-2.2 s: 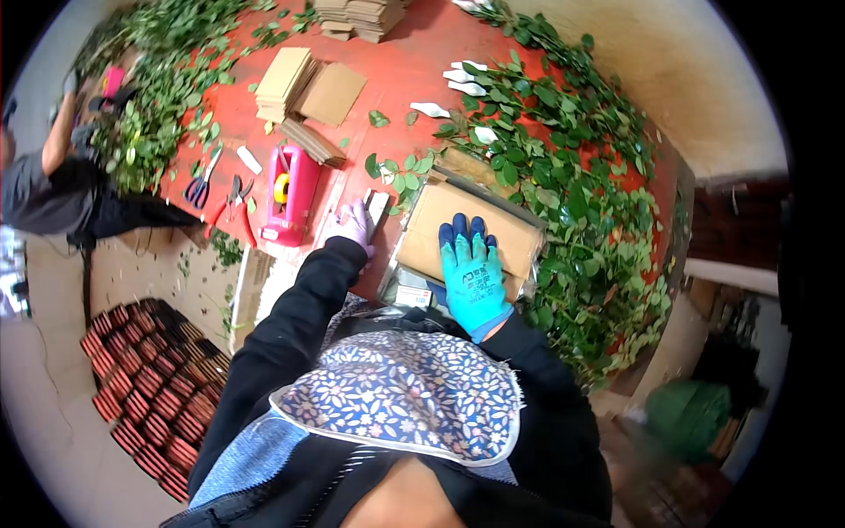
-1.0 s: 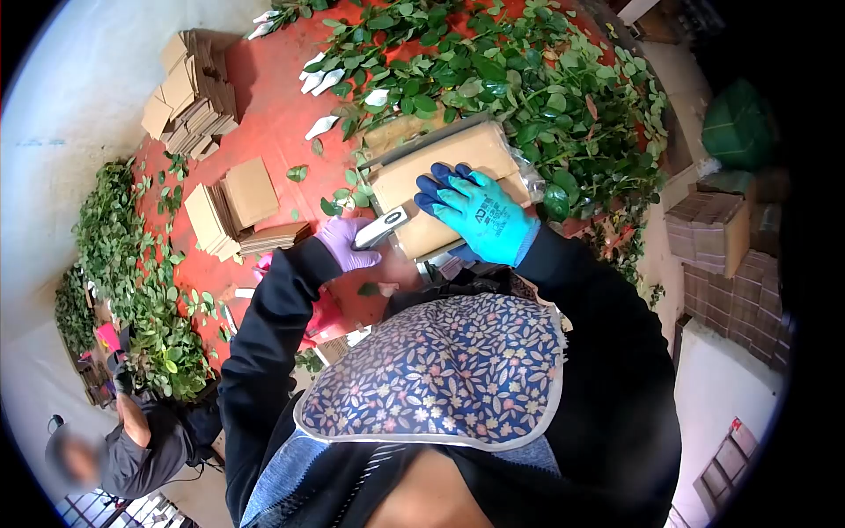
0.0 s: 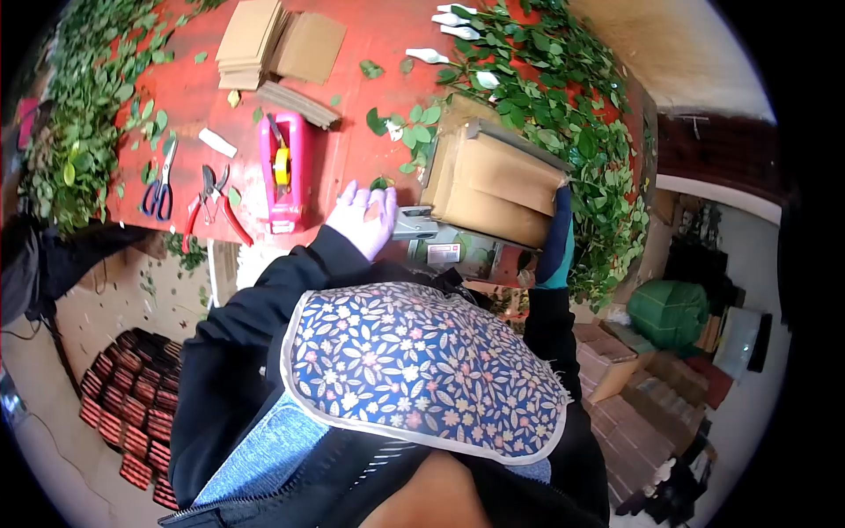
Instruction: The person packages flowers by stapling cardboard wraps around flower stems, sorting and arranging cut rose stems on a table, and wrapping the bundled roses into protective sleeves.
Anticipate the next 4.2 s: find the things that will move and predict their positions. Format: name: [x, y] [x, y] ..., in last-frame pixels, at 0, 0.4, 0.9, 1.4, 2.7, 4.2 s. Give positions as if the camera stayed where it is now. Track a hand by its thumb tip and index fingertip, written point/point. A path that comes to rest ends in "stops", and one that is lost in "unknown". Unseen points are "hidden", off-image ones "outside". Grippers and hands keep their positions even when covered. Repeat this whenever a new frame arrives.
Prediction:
grey plier stapler: [404, 220] [413, 215] [424, 213] [430, 214] [404, 128] [419, 117]
cardboard-wrapped rose bundle: [512, 193] [512, 190] [514, 190] [514, 190] [519, 185] [510, 150]
left hand: [381, 219]/[391, 189] [393, 211]/[402, 183] [404, 203]/[414, 182] [415, 199]/[426, 181] [422, 131]/[413, 140] [439, 120]/[415, 136]
right hand: [562, 202]/[554, 183] [560, 188]/[543, 176] [557, 201]/[556, 182] [556, 200]/[559, 183] [560, 212]/[571, 195] [553, 210]/[558, 196]

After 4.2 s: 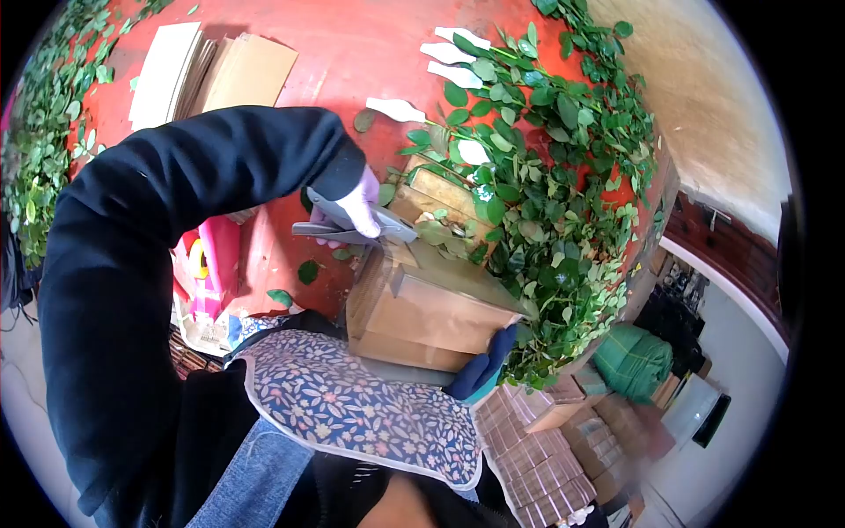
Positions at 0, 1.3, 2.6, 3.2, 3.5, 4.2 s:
grey plier stapler: [357, 224] [421, 301] [412, 303] [412, 314] [479, 383] [507, 386]
cardboard-wrapped rose bundle: [449, 313] [460, 338] [457, 330] stops
left hand: [377, 242]/[349, 243] [418, 327]/[427, 304] [419, 327]/[425, 293] [428, 327]/[431, 300] [475, 405]/[480, 371] [426, 368]/[472, 316]
right hand: [486, 357]/[502, 333] [485, 365]/[493, 347] [522, 352]/[547, 334] [479, 413]/[533, 393] [429, 422]/[482, 384] [494, 407]/[494, 359]

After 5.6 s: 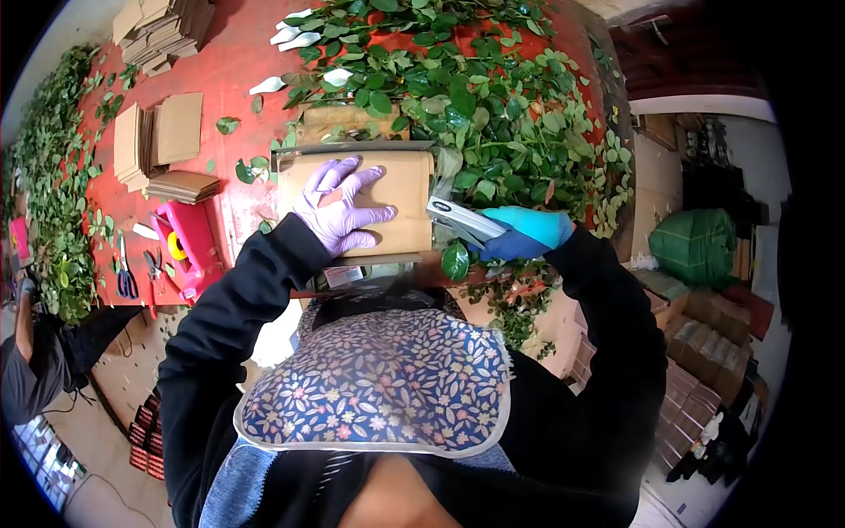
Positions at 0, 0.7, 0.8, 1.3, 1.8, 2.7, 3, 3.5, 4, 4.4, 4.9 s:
grey plier stapler: [463, 220] [450, 215] [447, 217] [474, 226] [296, 303] [261, 235] stops
strip of clear tape: hidden hidden hidden hidden hidden hidden hidden [220, 343] [431, 267] [445, 178] [451, 193]
left hand: [373, 244]/[390, 211] [373, 242]/[389, 210] [371, 241]/[388, 208] [376, 272]/[390, 221] [299, 306]/[296, 268] [169, 254]/[175, 255] [199, 389]/[203, 396] [236, 366]/[240, 370] [400, 348]/[395, 351] [476, 249]/[468, 257] [461, 273]/[457, 278]
right hand: [483, 251]/[467, 235] [473, 239]/[473, 224] [463, 240]/[471, 222] [471, 257]/[472, 246] [445, 195]/[443, 144] [257, 393]/[237, 382] [223, 357]/[222, 347] [201, 300]/[202, 312] [491, 141]/[460, 136] [437, 141]/[433, 139] [451, 157]/[450, 149]

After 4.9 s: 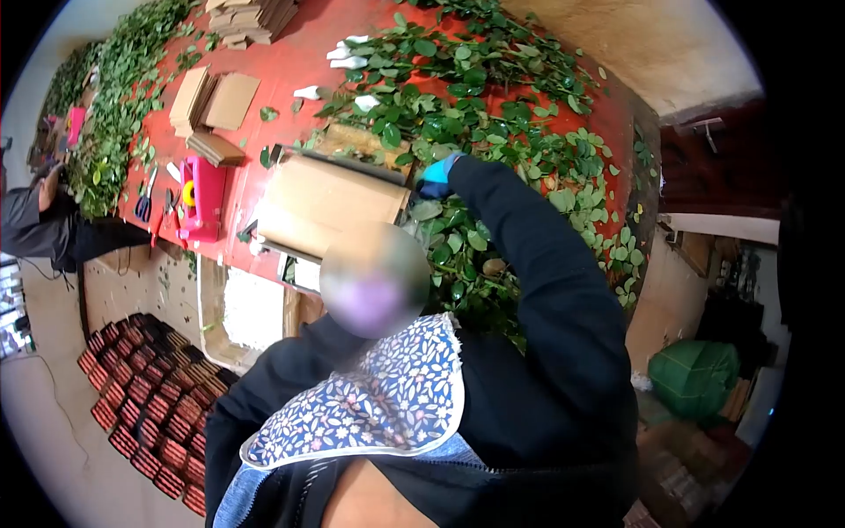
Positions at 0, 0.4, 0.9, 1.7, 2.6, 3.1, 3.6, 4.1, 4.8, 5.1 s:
cardboard-wrapped rose bundle: [357, 211] [357, 211] [357, 211] [357, 211] [357, 211] [384, 177] [415, 175] [210, 419] outside outside
strip of clear tape: [411, 222] [374, 221] [329, 222] [326, 215] hidden hidden hidden hidden hidden hidden
left hand: [393, 285]/[390, 291] [371, 242]/[376, 240] [319, 231]/[321, 240] [335, 217]/[322, 218] [280, 189]/[287, 183] [341, 107]/[351, 118] [252, 133]/[291, 87] [264, 500]/[143, 454] outside outside
right hand: [425, 195]/[428, 190] [406, 244]/[400, 235] [347, 231]/[341, 215] [325, 239]/[321, 225] [368, 250]/[359, 237] [368, 257]/[370, 237] [467, 250]/[461, 223] [200, 322]/[187, 310] outside outside

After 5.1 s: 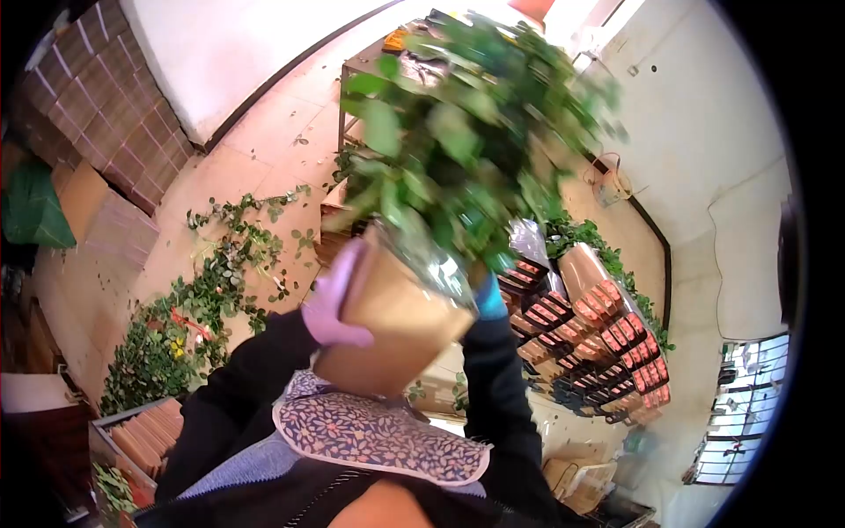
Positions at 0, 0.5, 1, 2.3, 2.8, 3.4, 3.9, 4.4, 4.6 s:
cardboard-wrapped rose bundle: [407, 301] [373, 164] [369, 177] [369, 153] [370, 166] [368, 168] [366, 173] [376, 171] [379, 169]
left hand: [369, 344]/[352, 244] [361, 160]/[363, 166] [358, 169]/[356, 175] [350, 144]/[361, 165] [342, 147]/[348, 163] [348, 147]/[343, 155] [348, 158]/[344, 160] [359, 164]/[356, 156] [359, 161]/[359, 155]
right hand: [462, 253]/[449, 239] [372, 173]/[394, 155] [368, 180]/[393, 171] [370, 152]/[388, 142] [413, 125]/[423, 124] [438, 153]/[444, 164] [415, 142]/[419, 150] [418, 147]/[424, 157] [421, 146]/[426, 157]

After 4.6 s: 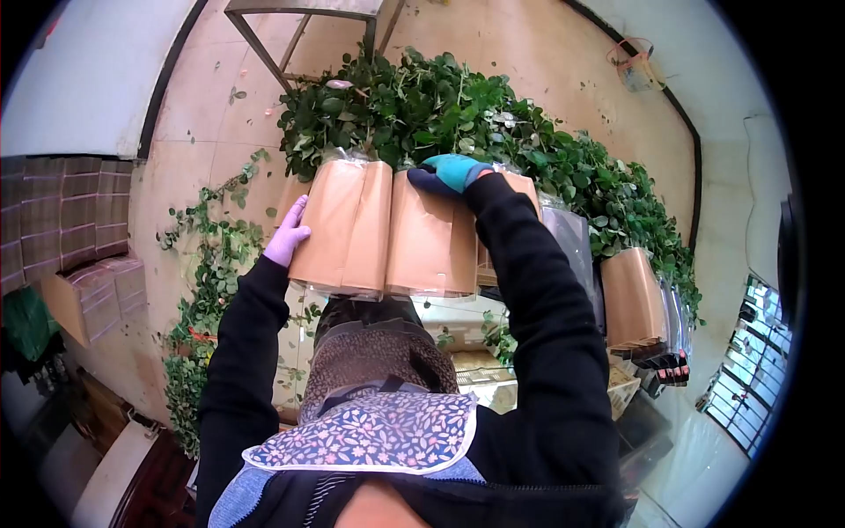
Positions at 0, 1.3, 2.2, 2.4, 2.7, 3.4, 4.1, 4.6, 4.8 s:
cardboard-wrapped rose bundle: [347, 215] [254, 258] [254, 258] [254, 258] hidden hidden hidden hidden hidden
cardboard-wrapped rose bundle: [432, 228] [314, 282] [314, 282] [314, 282] hidden hidden hidden hidden hidden
left hand: [307, 233]/[307, 198] [287, 208]/[290, 198] [373, 421]/[375, 417] [371, 432]/[376, 426] [360, 456]/[365, 449] [360, 460]/[361, 452] [356, 487]/[353, 483] [348, 502]/[346, 498] [347, 499]/[347, 495]
right hand: [412, 174]/[424, 174] [431, 179]/[436, 147] [336, 472]/[325, 464] [328, 514]/[325, 502] outside/[331, 527] outside outside outside outside

